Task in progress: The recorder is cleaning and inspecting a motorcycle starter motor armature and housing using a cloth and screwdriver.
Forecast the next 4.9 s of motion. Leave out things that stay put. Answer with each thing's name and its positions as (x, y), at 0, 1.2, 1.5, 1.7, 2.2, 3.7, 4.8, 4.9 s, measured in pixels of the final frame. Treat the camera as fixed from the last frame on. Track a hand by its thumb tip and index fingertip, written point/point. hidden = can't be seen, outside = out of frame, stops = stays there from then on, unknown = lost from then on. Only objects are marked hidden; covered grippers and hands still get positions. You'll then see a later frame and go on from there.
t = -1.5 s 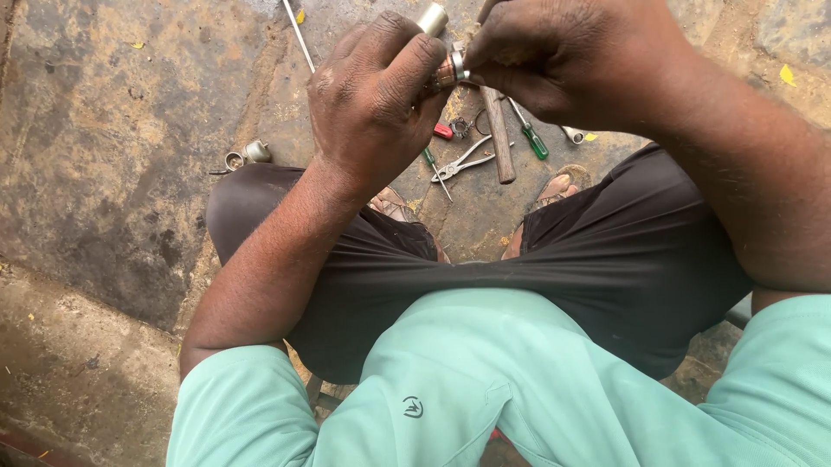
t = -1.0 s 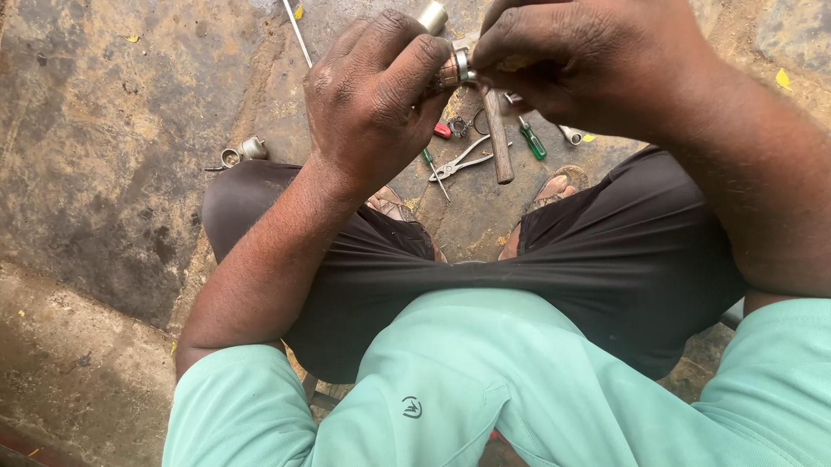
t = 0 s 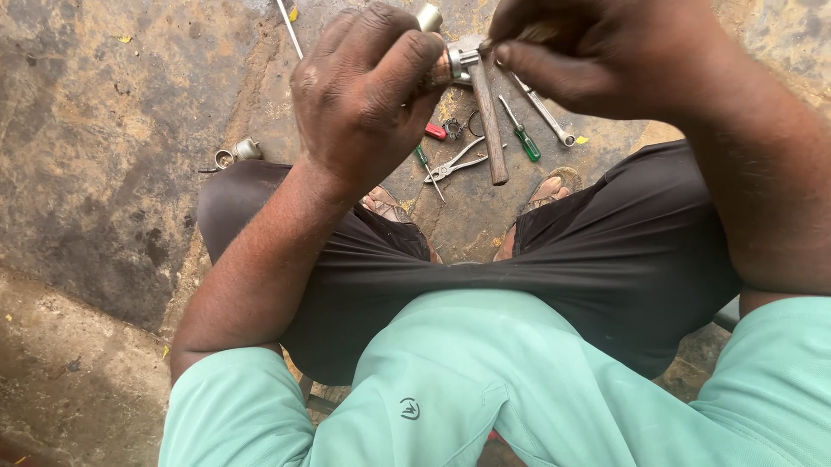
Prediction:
copper and steel motor armature: (441, 67) (440, 73) (427, 78) (423, 78) (411, 65) hidden hidden (432, 74)
maroon and beige cleaning rag: (539, 35) (514, 46) (500, 63) (498, 60) (519, 40) hidden (483, 112) (496, 45)
left hand: (438, 69)/(430, 52) (438, 70)/(429, 59) (433, 74)/(420, 57) (438, 79)/(421, 59) (443, 67)/(414, 52) (407, 44)/(438, 79) (419, 60)/(414, 3) (398, 43)/outside
right hand: (505, 61)/(498, 48) (469, 76)/(473, 61) (467, 85)/(467, 62) (460, 95)/(458, 66) (483, 50)/(501, 29) (423, 61)/(434, 24) (453, 36)/(450, 49) outside

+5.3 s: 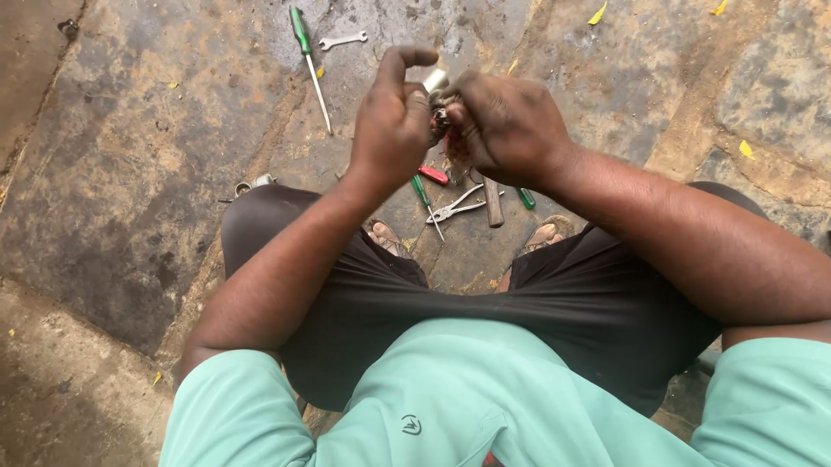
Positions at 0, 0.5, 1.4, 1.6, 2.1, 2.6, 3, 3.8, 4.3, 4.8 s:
copper and steel motor armature: (434, 119) (451, 117) (458, 124) (460, 126) (438, 102) (443, 127) (441, 126) (438, 136) (438, 137) (438, 149)
maroon and beige cleaning rag: (453, 130) (455, 122) (457, 106) (528, 151) (505, 106) (492, 87) (479, 90) (485, 101) (487, 110) (484, 116)
left hand: (418, 92)/(427, 58) (425, 86)/(422, 43) (432, 87)/(445, 46) (434, 92)/(447, 61) (441, 87)/(451, 92) (441, 96)/(454, 95) (437, 95)/(460, 97) (436, 106)/(459, 112) (438, 106)/(462, 119) (443, 120)/(462, 129)

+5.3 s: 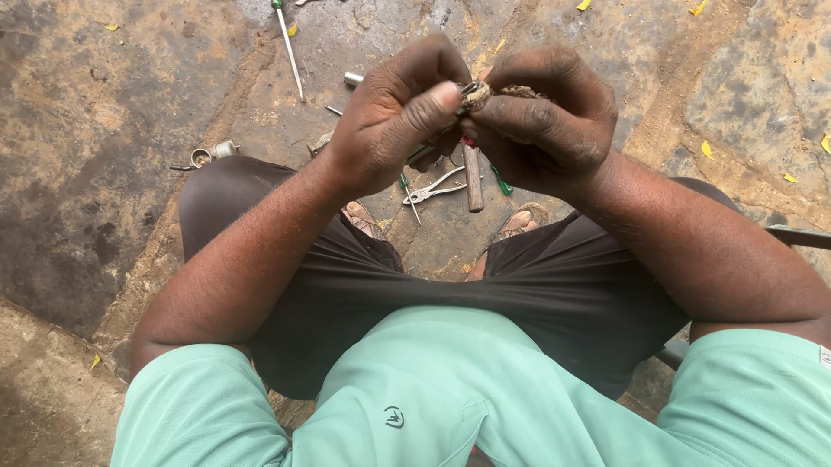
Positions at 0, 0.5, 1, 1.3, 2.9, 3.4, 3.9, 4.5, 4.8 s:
copper and steel motor armature: (438, 136) (435, 133) (418, 134) (418, 145) hidden hidden (412, 111) stops
maroon and beige cleaning rag: (493, 96) (493, 98) (487, 95) (474, 97) (432, 138) (440, 122) (470, 62) (564, 37) (530, 105)
black round brush holder: hidden hidden hidden hidden hidden hidden hidden (474, 23) (488, 41)
left hand: (452, 92)/(461, 95) (447, 91)/(455, 113) (443, 85)/(458, 137) (438, 82)/(460, 132) unknown
right hand: (457, 122)/(479, 106) (458, 124)/(475, 111) (491, 73)/(481, 77) (484, 110)/(474, 103) (432, 110)/(438, 116) (431, 162)/(432, 146) (444, 19)/(469, 61) (520, 28)/(521, 47) (519, 34)/(515, 37)

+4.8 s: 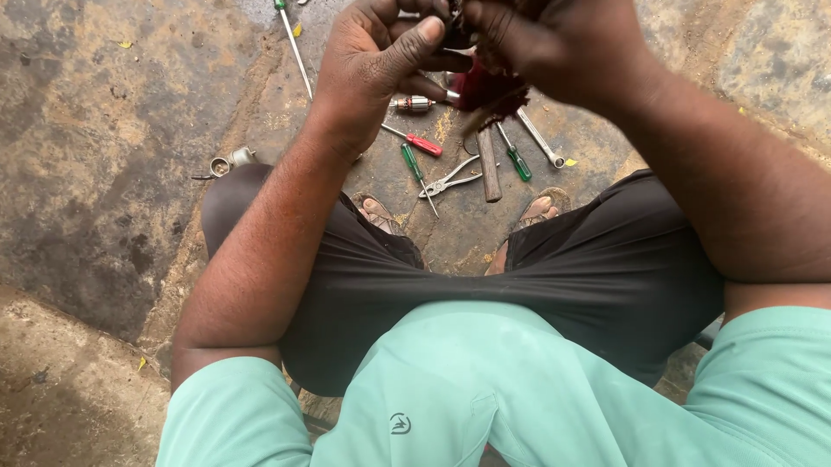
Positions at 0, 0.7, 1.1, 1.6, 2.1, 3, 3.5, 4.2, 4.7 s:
maroon and beige cleaning rag: (491, 80) (486, 71) (479, 72) (474, 67) (477, 53) (495, 86) (492, 63) (470, 65) (480, 75)
black round brush holder: (456, 26) (439, 29) (426, 32) (441, 35) (436, 35) (451, 64) (450, 50) (444, 38) (429, 36)
left hand: (436, 27)/(442, 9) (425, 25)/(430, 15) (403, 13)/(415, 12) (427, 30)/(434, 9) (423, 27)/(436, 22) (439, 61)/(441, 58) (424, 30)/(424, 24) (421, 22)/(430, 26) (418, 16)/(431, 31)
right hand: (469, 14)/(470, 18) (475, 8)/(468, 10) (459, 30)/(453, 17) (464, 17)/(459, 23) (459, 18)/(460, 22) (477, 69)/(432, 30) (469, 50)/(447, 34) (457, 38)/(454, 40) (459, 47)/(456, 31)

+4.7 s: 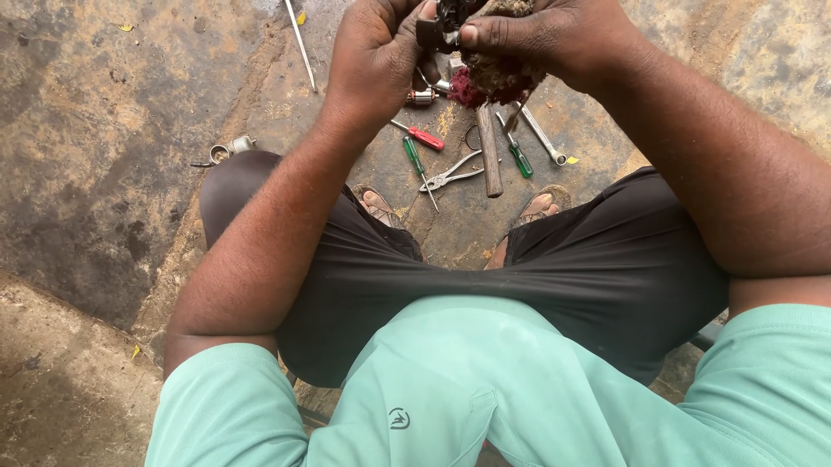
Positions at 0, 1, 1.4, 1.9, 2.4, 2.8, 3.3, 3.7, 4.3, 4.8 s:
maroon and beige cleaning rag: (493, 67) (511, 50) (480, 48) (515, 8) (426, 49) (446, 52) (434, 89) outside (499, 1) (475, 142)
black round brush holder: (443, 26) (485, 9) (456, 45) (435, 32) (426, 25) (418, 19) (408, 11) (412, 7) (419, 1) (385, 3)
left hand: (432, 5)/(445, 21) (395, 27)/(391, 30) (453, 59)/(457, 31) (424, 7)/(445, 1) (415, 17)/(455, 16) (417, 15)/outside outside/(427, 2) outside outside outside
right hand: (474, 38)/(471, 22) (510, 5)/(511, 11) (463, 45)/(460, 29) outside (430, 19)/(417, 8) outside (424, 64)/(430, 46) (427, 41)/outside outside (474, 54)/(470, 46)

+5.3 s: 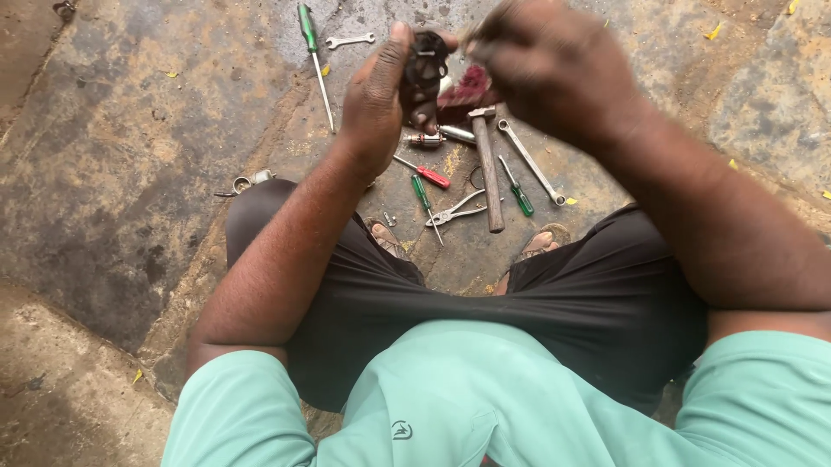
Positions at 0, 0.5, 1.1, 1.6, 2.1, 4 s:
maroon and beige cleaning rag: (473, 83) (475, 117) (502, 135) (467, 126) hidden (529, 88)
black round brush holder: (423, 60) (416, 68) (423, 73) (432, 92) (425, 107) (420, 82)
left hand: (391, 35)/(438, 42) (394, 28)/(418, 70) (405, 27)/(444, 86) (407, 48)/(443, 94) (399, 35)/(438, 97) (390, 22)/(439, 71)
right hand: (475, 64)/(477, 63) (466, 81)/(463, 72) (485, 64)/(474, 66) (450, 85)/(448, 64) (435, 99)/(422, 72) (534, 48)/(536, 59)

